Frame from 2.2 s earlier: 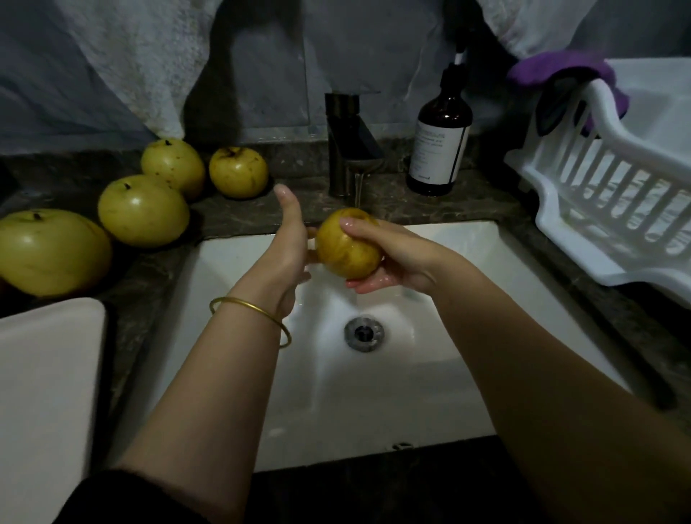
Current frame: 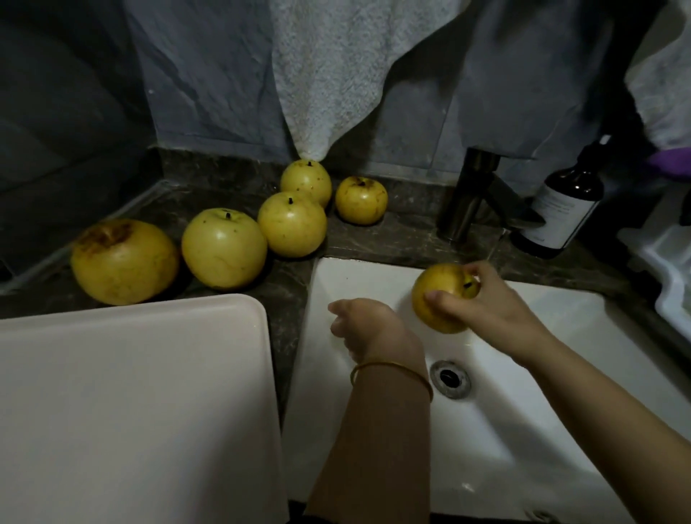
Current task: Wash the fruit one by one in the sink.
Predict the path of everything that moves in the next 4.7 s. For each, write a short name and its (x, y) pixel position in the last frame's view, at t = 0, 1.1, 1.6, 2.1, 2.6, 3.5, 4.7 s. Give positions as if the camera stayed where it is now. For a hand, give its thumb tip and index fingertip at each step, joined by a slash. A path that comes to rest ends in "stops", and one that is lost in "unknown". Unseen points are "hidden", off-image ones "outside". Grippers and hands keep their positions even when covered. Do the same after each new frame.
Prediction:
brownish yellow pear: (444, 297) (271, 266) stops
golden yellow pear with a brown dimple: (361, 201) (361, 201) (361, 201) (357, 196) (421, 279) (476, 278) (466, 288)
right hand: (423, 295)/(453, 271) (235, 275)/(285, 230) (342, 211)/(348, 207) (335, 210)/(375, 180) (399, 281)/(429, 254) (452, 293)/(484, 253) (478, 270)/(467, 252)

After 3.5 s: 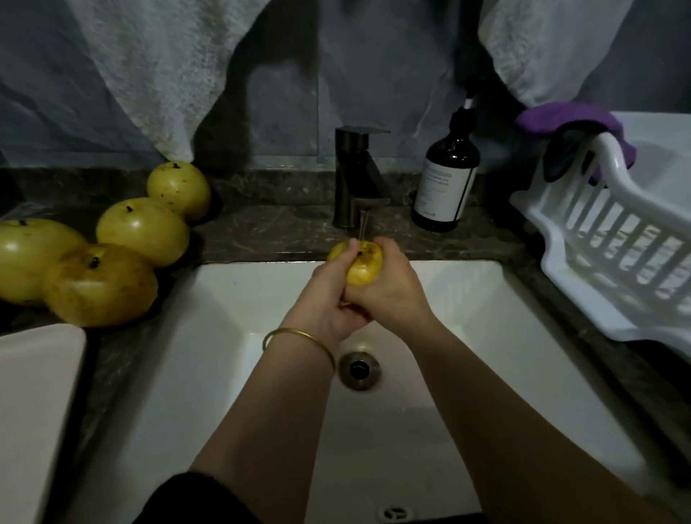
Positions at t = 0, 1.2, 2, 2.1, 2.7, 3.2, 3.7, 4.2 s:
golden yellow pear with a brown dimple: (357, 264) (352, 275) (350, 273) (349, 271) (346, 270) (358, 266) (367, 275) (348, 279)
left hand: (362, 241)/(366, 264) (330, 251)/(347, 256) (317, 247)/(337, 259) (313, 243)/(331, 256) (309, 245)/(327, 259) (322, 231)/(328, 234) (341, 231)/(347, 238) (327, 253)/(354, 265)
right hand: (331, 284)/(369, 236) (358, 255)/(353, 237) (363, 233)/(347, 229) (359, 230)/(346, 231) (351, 236)/(349, 231) (355, 231)/(359, 236) (378, 232)/(368, 242) (339, 249)/(328, 244)

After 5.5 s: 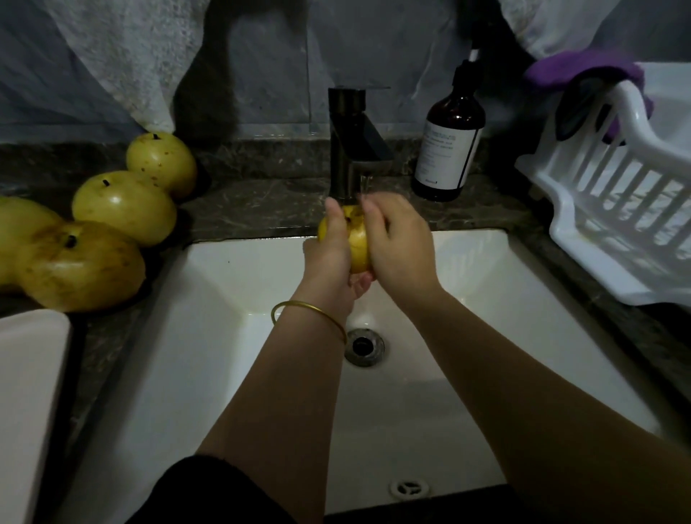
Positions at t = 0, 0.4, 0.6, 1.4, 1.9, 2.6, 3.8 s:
golden yellow pear with a brown dimple: (350, 238) (377, 250) (375, 225) (370, 239) (355, 239) (351, 231) (370, 233)
left hand: (333, 195)/(351, 231) (359, 202)/(381, 250) (348, 205)/(400, 243) (350, 195)/(357, 225) (326, 205)/(363, 242) (325, 194)/(351, 231) (339, 199)/(345, 213)
right hand: (369, 198)/(356, 194) (361, 208)/(355, 203) (395, 175)/(376, 193) (386, 189)/(375, 200) (354, 235)/(344, 202) (355, 221)/(359, 199) (371, 190)/(374, 198)

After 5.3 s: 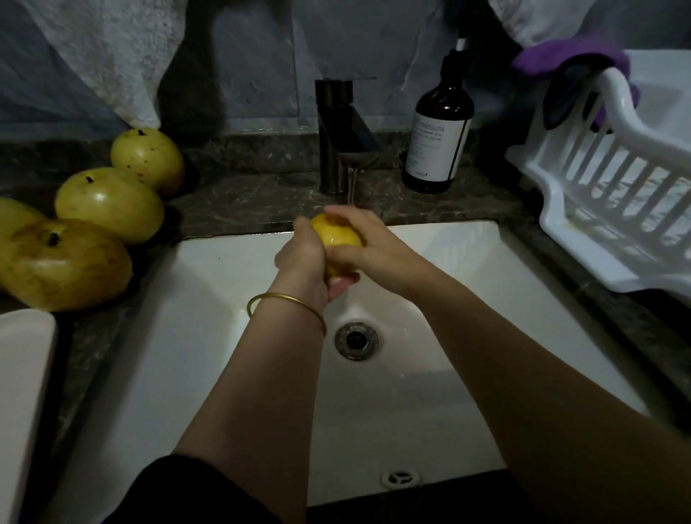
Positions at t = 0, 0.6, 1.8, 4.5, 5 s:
golden yellow pear with a brown dimple: (336, 242) (355, 220) (293, 285) outside outside
left hand: (312, 214)/(325, 242) (277, 197)/(314, 222) (215, 261)/(242, 264) unknown
right hand: (321, 248)/(320, 205) (360, 186)/(347, 212) (277, 310)/(282, 251) (175, 190)/(162, 135) (138, 179)/(152, 129)

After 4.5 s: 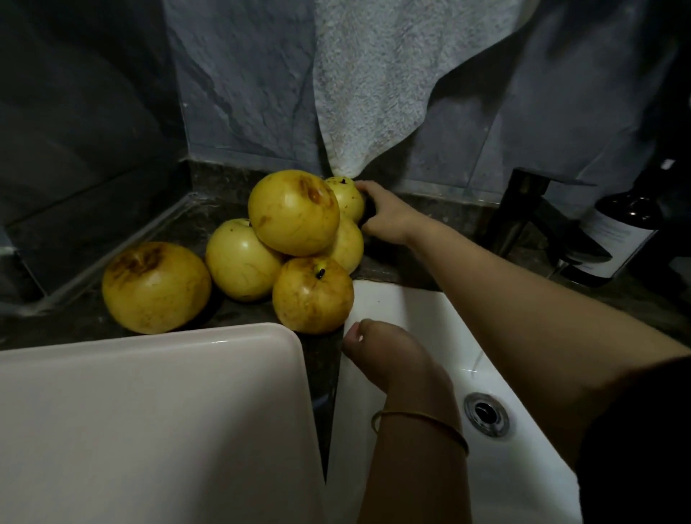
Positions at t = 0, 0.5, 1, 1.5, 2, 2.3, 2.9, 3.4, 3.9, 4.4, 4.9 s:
speckled greenish yellow pear: (341, 200) (339, 199) (412, 226) (525, 318) (535, 301) (531, 305) (543, 327) (551, 330) (522, 321) (534, 319) (525, 314)
right hand: (360, 234)/(354, 185) (329, 218)/(346, 177) (391, 243)/(430, 203) (499, 326)/(544, 289) (505, 320)/(553, 268) (502, 323)/(539, 270) (565, 291)/(537, 303) (570, 287)/(551, 284) (514, 297)/(514, 268) (557, 282)/(521, 301) (548, 283)/(534, 276)

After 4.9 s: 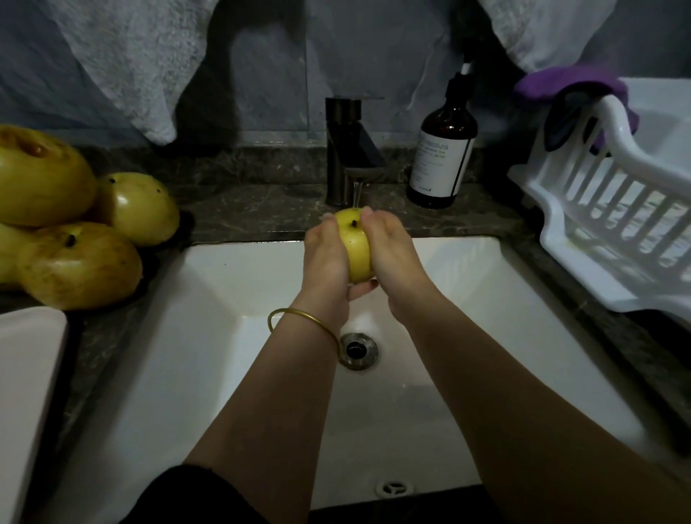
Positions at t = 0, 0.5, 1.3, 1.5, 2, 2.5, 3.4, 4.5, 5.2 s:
speckled greenish yellow pear: (351, 245) (345, 243) (352, 249) (354, 249) (350, 250) (364, 266) (351, 250) (376, 259) (371, 253)
left hand: (329, 214)/(338, 223) (295, 201)/(327, 212) (305, 201)/(336, 217) (340, 205)/(339, 222) (348, 208)/(345, 225) (365, 210)/(362, 233) (336, 222)/(366, 247) (359, 223)/(391, 269) (354, 209)/(361, 230)
right hand: (365, 210)/(367, 207) (357, 231)/(352, 204) (352, 225)/(362, 207) (356, 225)/(367, 204) (366, 206)/(357, 201) (361, 213)/(353, 221) (373, 205)/(357, 205) (366, 205)/(351, 220) (377, 209)/(363, 224)

